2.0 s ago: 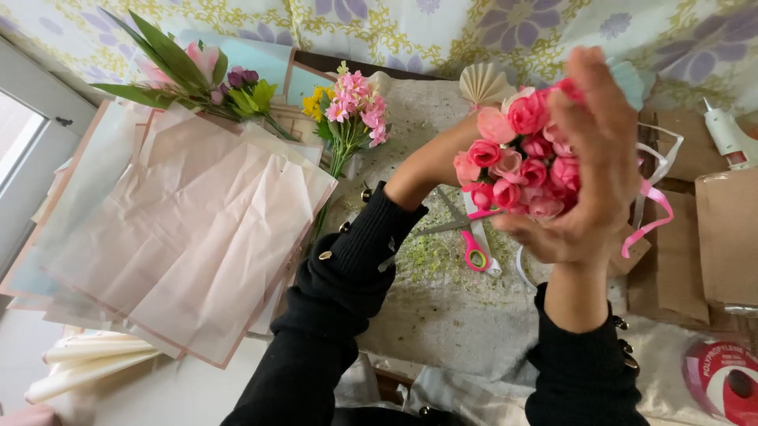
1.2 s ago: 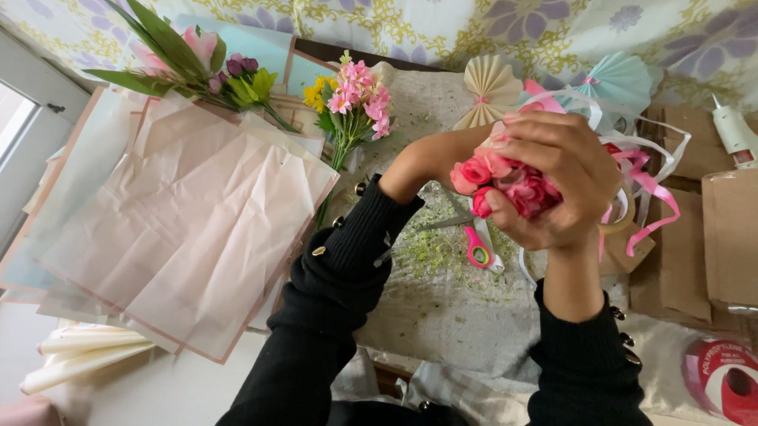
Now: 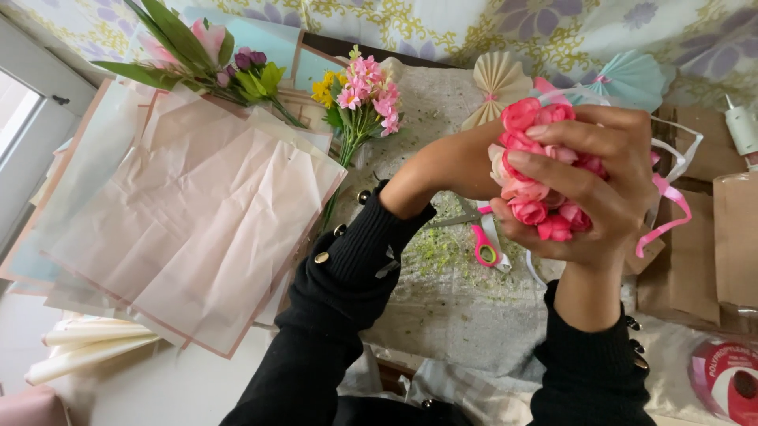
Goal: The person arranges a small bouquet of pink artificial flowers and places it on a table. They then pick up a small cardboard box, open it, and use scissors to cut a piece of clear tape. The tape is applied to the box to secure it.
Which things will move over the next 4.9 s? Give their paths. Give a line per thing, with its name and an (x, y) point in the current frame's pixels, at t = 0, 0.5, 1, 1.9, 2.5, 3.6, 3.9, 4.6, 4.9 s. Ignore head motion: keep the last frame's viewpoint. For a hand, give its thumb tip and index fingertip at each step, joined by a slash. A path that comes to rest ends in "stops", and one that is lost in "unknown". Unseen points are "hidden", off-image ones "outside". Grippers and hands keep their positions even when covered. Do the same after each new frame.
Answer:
pink rose bouquet: (539, 172) (552, 141) (545, 164) (499, 168) (525, 107) (565, 134) (595, 133) (592, 136) (572, 137)
left hand: (539, 190)/(531, 188) (546, 176)/(568, 154) (545, 197)/(553, 185) (527, 171)/(534, 159) (533, 170)/(562, 131) (594, 168)/(626, 65) (641, 192)/(638, 160) (632, 153)/(636, 44) (519, 70)/outside
right hand: (494, 214)/(521, 163) (537, 248)/(669, 102) (507, 212)/(530, 135) (514, 160)/(488, 130) (649, 105)/(641, 92) (512, 179)/(516, 144) (530, 194)/(530, 161) (552, 205)/(543, 173) (553, 211)/(540, 180)

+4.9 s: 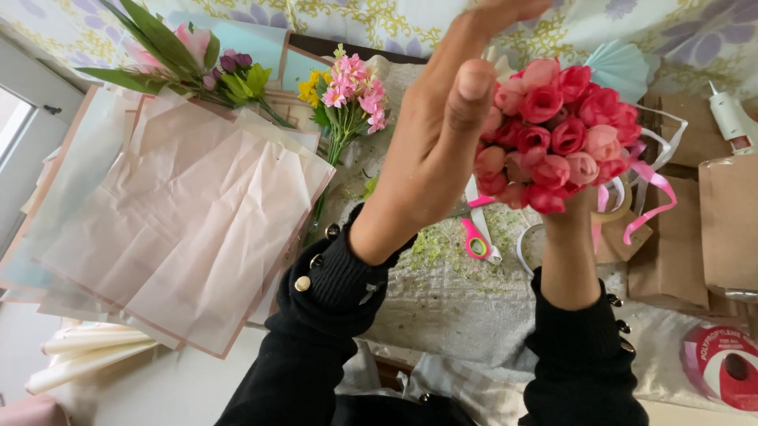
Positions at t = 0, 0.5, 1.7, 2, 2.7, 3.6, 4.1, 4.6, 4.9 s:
pink rose bouquet: (554, 136) (565, 136) (525, 148) (533, 139) (493, 167) (513, 141) (501, 137) (461, 102) (441, 107)
left hand: (472, 78)/(539, 5) (612, 162)/(572, 81) (542, 157)/(574, 111) (572, 157)/(536, 137) (541, 128)/(475, 139) (515, 186)/(516, 117) (484, 194)/(523, 97) (444, 110)/(454, 79) (446, 110)/(431, 48)
right hand: (538, 210)/(525, 179) (544, 202)/(524, 173) (512, 182)/(482, 164) (517, 185)/(484, 170) (516, 181)/(479, 170) (502, 176)/(465, 169) (464, 101)/(415, 92) (411, 177)/(416, 127) (440, 172)/(430, 178)

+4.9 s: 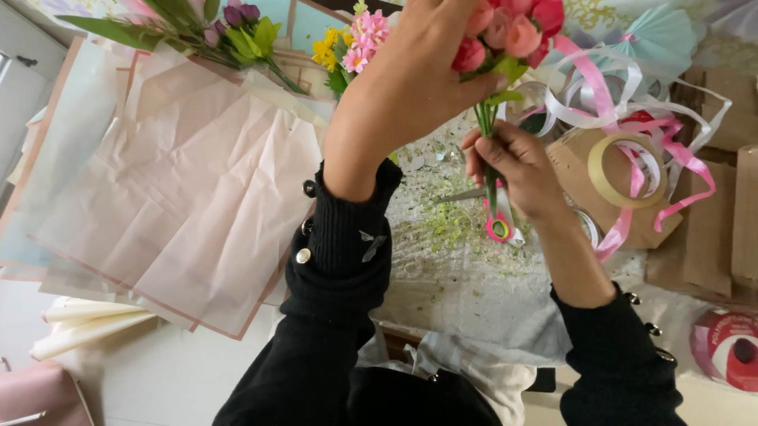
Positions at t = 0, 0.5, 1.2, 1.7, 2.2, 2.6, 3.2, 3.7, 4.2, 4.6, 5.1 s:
pink rose bouquet: (500, 65) (491, 120) (471, 90) (479, 89) (477, 90) (491, 75) stops
small cardboard box: (610, 192) (610, 192) (656, 196) (599, 161) (603, 155) (549, 142) (547, 175) (547, 190) (544, 179) (536, 172) (521, 171)
left hand: (501, 69)/outside (553, 186)/(539, 147) (474, 126)/(476, 143) (481, 125)/(484, 147) (457, 111)/(456, 110) (523, 179)/(523, 96) (519, 194)/(537, 131) (517, 156)/(530, 145) (518, 144)/(536, 132) (535, 158)/(544, 145) (517, 144)/(507, 152)
right hand: (479, 140)/(465, 147) (485, 180)/(485, 166) (565, 148)/(590, 130) (566, 173)/(615, 132) (581, 185)/(635, 111) (524, 178)/(566, 114) (516, 205)/(575, 122) (596, 189)/(571, 122) (546, 135)/(548, 125) (538, 134)/(552, 132) (518, 137)/(539, 136)

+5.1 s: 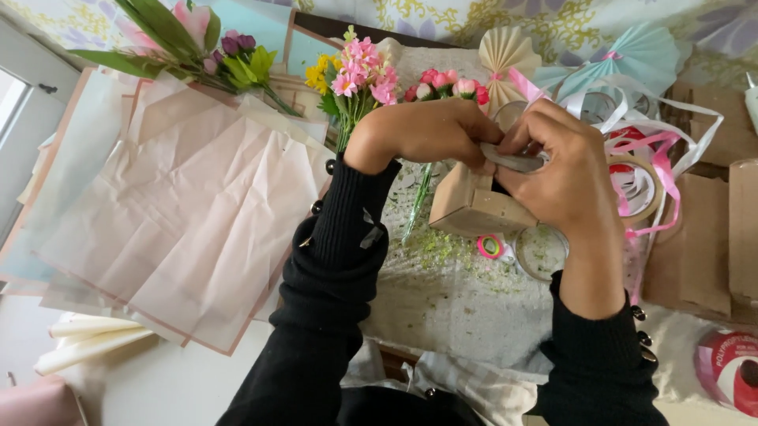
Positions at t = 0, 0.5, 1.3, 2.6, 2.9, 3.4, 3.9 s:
small cardboard box: (480, 195) (482, 187) (479, 188) (476, 169) (489, 175) (492, 182) (494, 184)
left hand: (489, 166)/(480, 174) (484, 147)/(497, 136) (473, 141)/(504, 130) (460, 112)/(487, 109) (472, 129)/(470, 111) (466, 145)/(489, 139) (473, 167)/(489, 162)
right hand: (491, 159)/(509, 159) (559, 144)/(550, 127) (535, 168)/(510, 160) (553, 200)/(554, 198) (583, 157)/(542, 139) (522, 188)/(523, 104) (530, 192)/(532, 104)

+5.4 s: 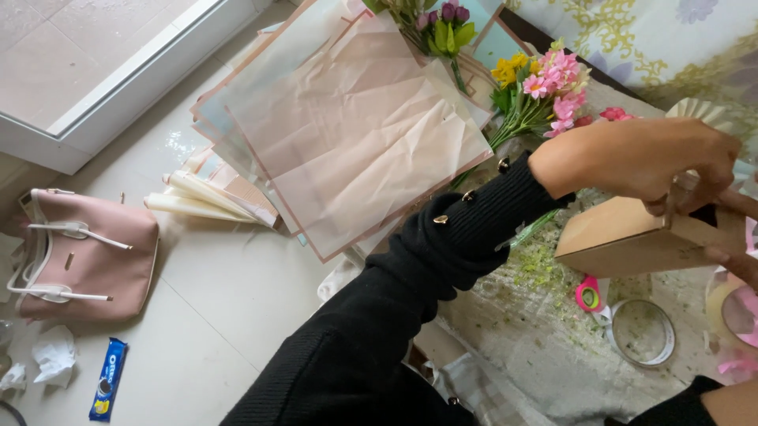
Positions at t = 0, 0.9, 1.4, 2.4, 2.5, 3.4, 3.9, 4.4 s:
small cardboard box: (646, 237) (638, 238) (662, 256) (676, 252) (633, 259) (724, 271) (732, 262) (697, 289)
piece of clear tape: hidden hidden hidden (698, 216) (726, 217) outside outside outside
left hand: (648, 207)/(671, 209) (665, 212)/(706, 226) (698, 232)/(713, 239) (681, 243)/(686, 236) (730, 216)/(727, 222) outside outside outside

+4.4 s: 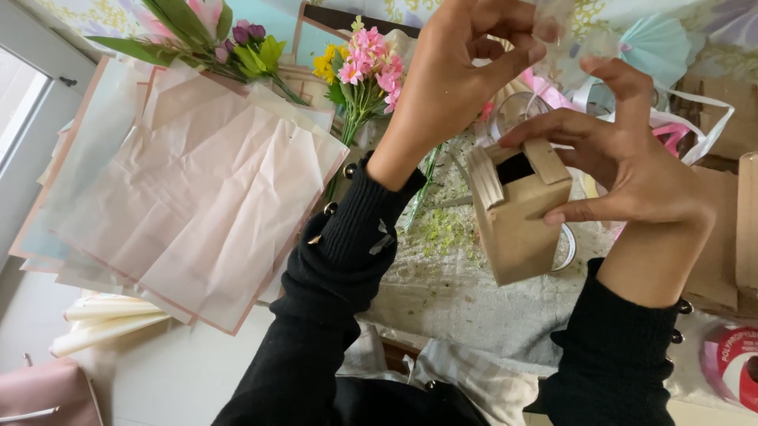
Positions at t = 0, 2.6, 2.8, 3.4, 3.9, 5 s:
small cardboard box: (519, 207) (613, 154) (586, 148) (481, 185) (492, 195) (491, 194)
beige tape roll: (615, 188) (615, 188) (615, 188) (615, 188) (615, 188) (675, 168)
pink satin ribbon: (666, 136) (666, 136) (666, 136) (666, 136) (666, 136) (630, 208)
white satin ribbon: (687, 121) (687, 121) (687, 121) (687, 121) (687, 121) (617, 123)
left hand: (540, 47)/(532, 21) (458, 212)/(478, 225) (451, 177)/(472, 196) (468, 208)/(476, 149) (481, 236)/(497, 181) (449, 176)/(454, 127)
right hand: (553, 218)/(577, 74) (668, 178)/(652, 137) (610, 144)/(600, 120) (513, 210)/(490, 147) (554, 157)/(545, 123) (656, 219)/(721, 119)

